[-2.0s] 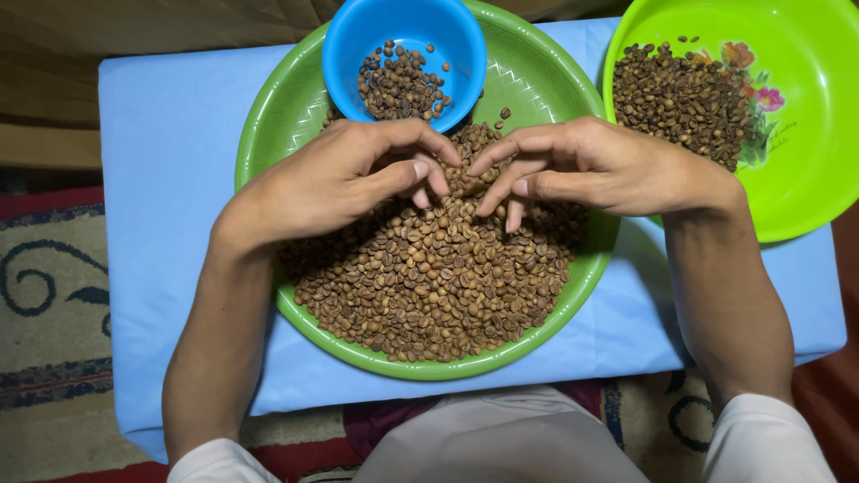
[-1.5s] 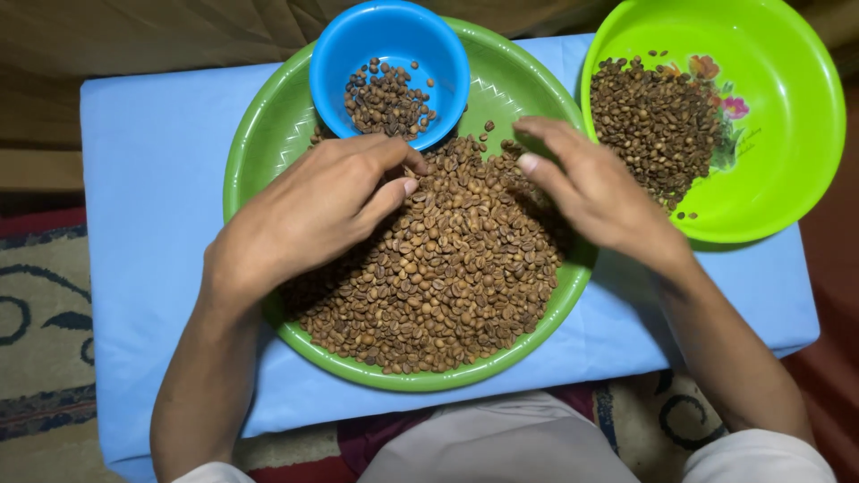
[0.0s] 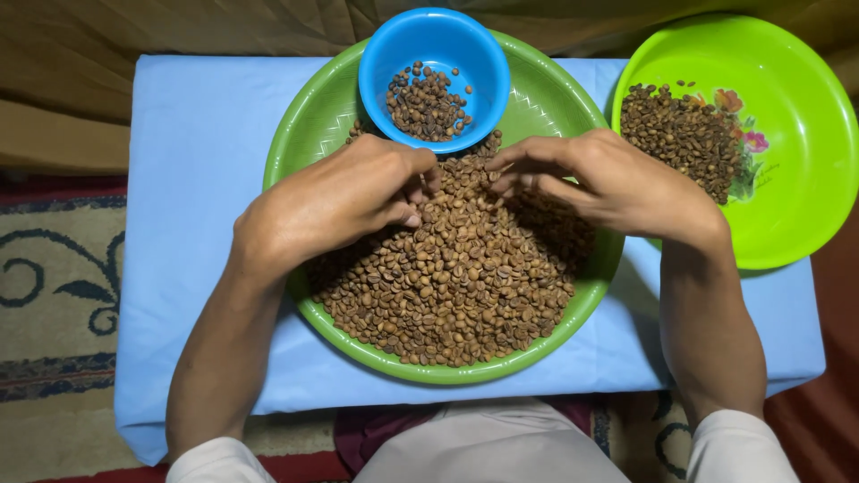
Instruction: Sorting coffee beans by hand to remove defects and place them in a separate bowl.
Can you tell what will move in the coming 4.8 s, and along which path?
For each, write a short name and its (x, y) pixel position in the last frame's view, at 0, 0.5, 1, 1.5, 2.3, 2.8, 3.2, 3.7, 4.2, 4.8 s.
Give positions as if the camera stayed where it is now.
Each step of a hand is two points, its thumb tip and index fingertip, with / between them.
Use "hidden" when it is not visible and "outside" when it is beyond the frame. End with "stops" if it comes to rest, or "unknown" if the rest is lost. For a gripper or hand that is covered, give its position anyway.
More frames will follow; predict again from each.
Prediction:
left hand: (415, 220)/(412, 204) (445, 250)/(431, 227) (416, 241)/(404, 237) (455, 258)/(455, 236) (447, 237)/(464, 222) (450, 234)/(456, 210) (458, 260)/(468, 253) (455, 242)/(454, 201) (456, 243)/(455, 217) (449, 234)/(456, 222)
right hand: (524, 181)/(490, 166) (499, 287)/(490, 266) (479, 225)/(517, 233) (486, 234)/(506, 232) (490, 236)/(467, 230) (489, 234)/(480, 224) (486, 221)/(493, 230) (485, 242)/(466, 224) (483, 251)/(484, 235) (483, 215)/(476, 203)

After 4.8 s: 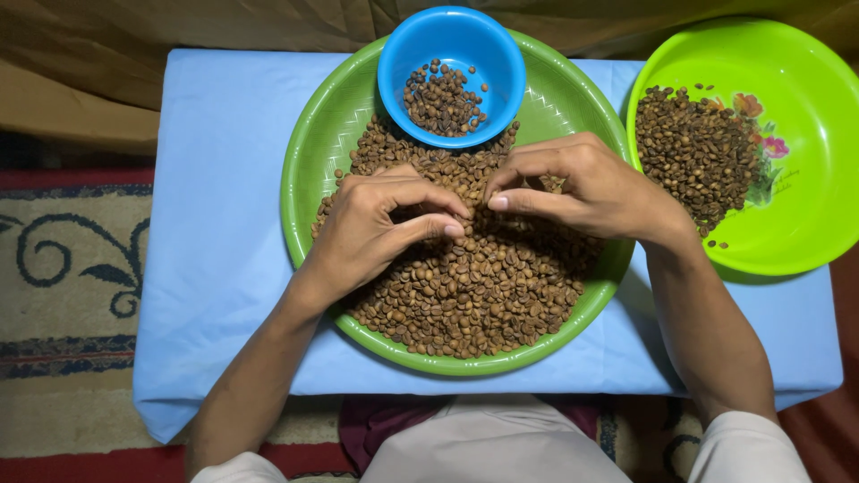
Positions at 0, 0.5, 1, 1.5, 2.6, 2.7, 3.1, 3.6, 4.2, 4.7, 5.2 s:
left hand: (461, 226)/(469, 215) (443, 97)/(461, 79) (451, 180)/(445, 159) (378, 151)/(381, 144) (421, 200)/(440, 186) (415, 201)/(439, 185) (425, 246)/(431, 206) (404, 268)/(399, 247) (405, 217)/(418, 209) (422, 208)/(436, 194) (435, 224)/(443, 207)
right hand: (495, 210)/(488, 199) (509, 129)/(497, 117) (548, 190)/(553, 186) (497, 142)/(496, 143) (482, 217)/(464, 206) (478, 232)/(462, 216) (465, 227)/(452, 218) (488, 216)/(461, 207) (476, 252)/(468, 221) (500, 199)/(477, 195) (502, 218)/(467, 195)

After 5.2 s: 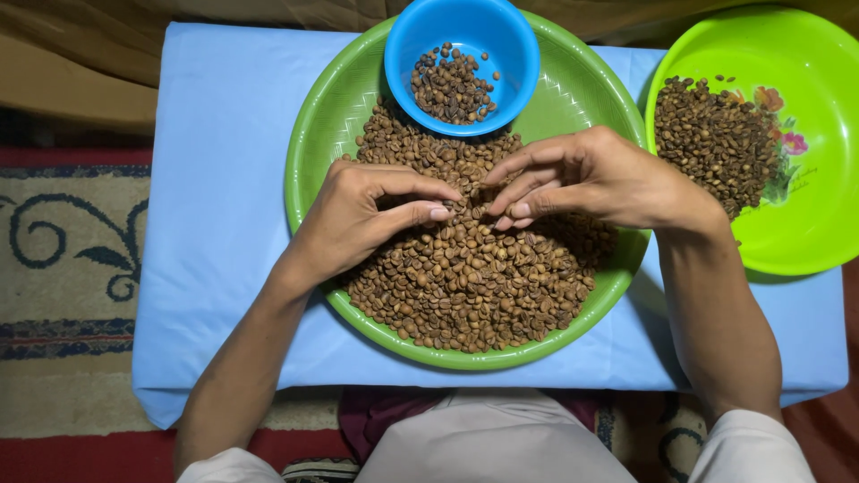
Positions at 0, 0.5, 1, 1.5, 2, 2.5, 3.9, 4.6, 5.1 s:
left hand: (450, 213)/(459, 195) (451, 225)/(458, 210) (446, 145)/(456, 128) (373, 92)/(383, 69) (340, 204)/(333, 163) (357, 205)/(338, 159) (413, 157)/(446, 168) (406, 168)/(443, 156) (399, 160)/(440, 148)
right hand: (520, 208)/(483, 183) (529, 228)/(493, 194) (542, 162)/(519, 147) (517, 157)/(501, 147) (448, 174)/(416, 148) (353, 136)/(354, 128) (509, 177)/(468, 160) (520, 176)/(476, 157) (518, 171)/(476, 160)

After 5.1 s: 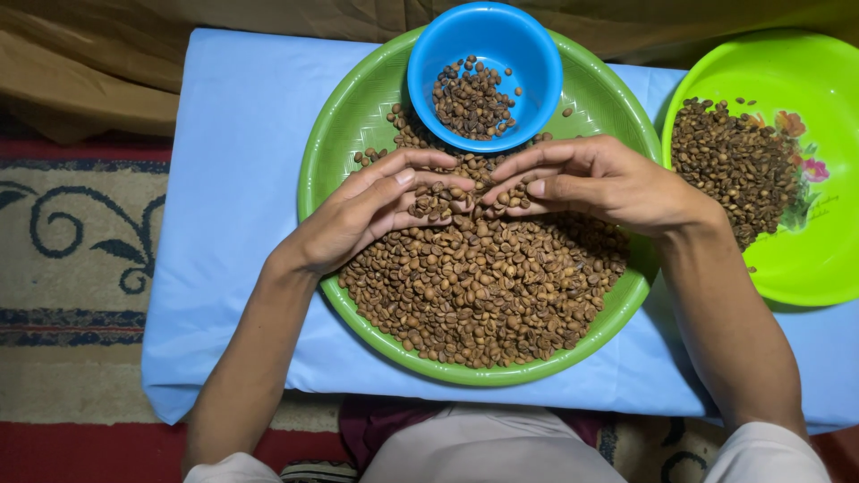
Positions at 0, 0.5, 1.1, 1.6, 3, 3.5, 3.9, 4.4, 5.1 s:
left hand: (413, 175)/(454, 163) (414, 177)/(455, 166) (435, 210)/(457, 170) (475, 280)/(488, 229) (507, 236)/(542, 227) (463, 302)/(485, 243) (462, 275)/(475, 252) (440, 253)/(485, 230) (480, 260)/(493, 238)
right hand: (531, 190)/(490, 176) (527, 205)/(495, 184) (515, 217)/(493, 200) (548, 325)/(545, 283) (563, 227)/(538, 205) (501, 320)/(480, 295) (536, 241)/(518, 221) (521, 284)/(519, 257) (549, 239)/(530, 212)

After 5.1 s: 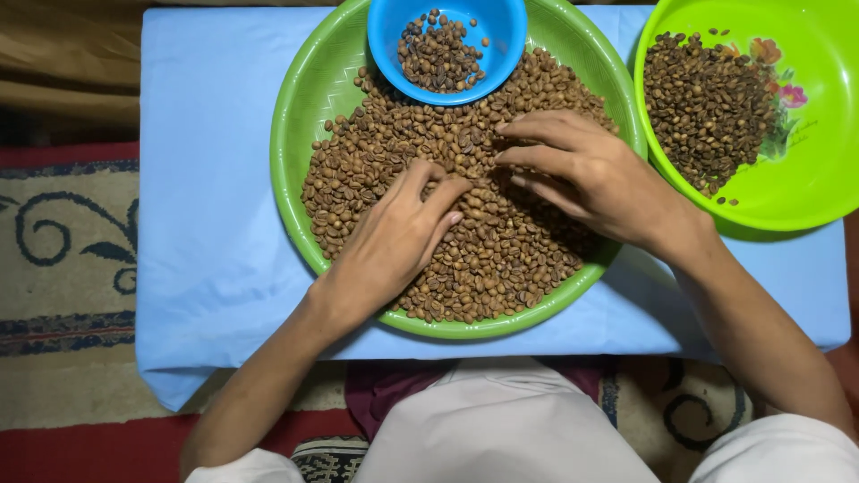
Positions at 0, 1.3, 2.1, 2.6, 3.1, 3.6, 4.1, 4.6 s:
left hand: (455, 214)/(464, 189) (501, 198)/(519, 142) (480, 211)/(494, 185) (527, 184)/(529, 152) (486, 159)/(496, 145) (495, 168)/(501, 152) (499, 175)/(518, 156) (499, 164)/(501, 152)
right hand: (520, 184)/(499, 159) (520, 166)/(539, 108) (608, 168)/(603, 146) (561, 172)/(543, 149) (596, 142)/(578, 128) (570, 176)/(558, 148) (574, 158)/(589, 185) (534, 90)/(518, 72)

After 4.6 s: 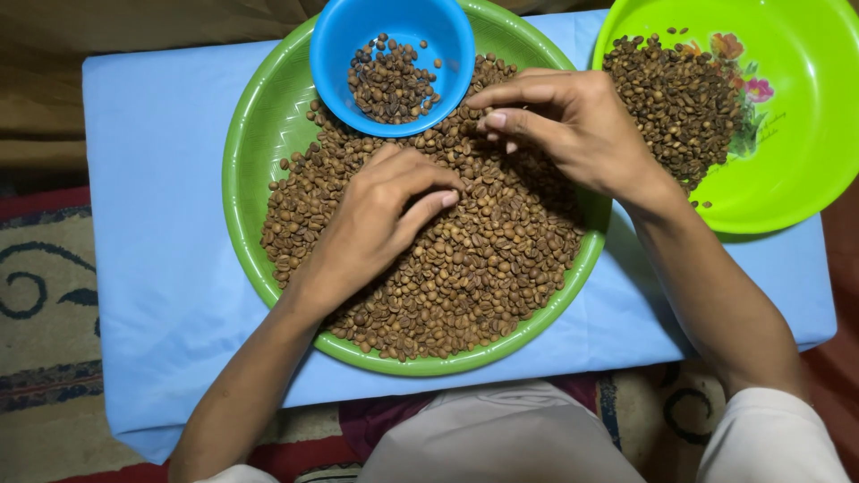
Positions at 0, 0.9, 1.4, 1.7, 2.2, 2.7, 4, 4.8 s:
left hand: (457, 198)/(460, 184) (404, 158)/(412, 154) (408, 165)/(415, 166) (412, 167)/(418, 166) (416, 171)/(422, 171) (440, 172)/(437, 157) (435, 175)/(431, 174) (441, 166)/(449, 164)
right hand: (485, 119)/(468, 101) (455, 183)/(443, 161) (489, 149)/(474, 136) (478, 177)/(463, 157) (467, 139)/(480, 143) (416, 69)/(422, 30) (495, 197)/(498, 193) (499, 174)/(485, 164)

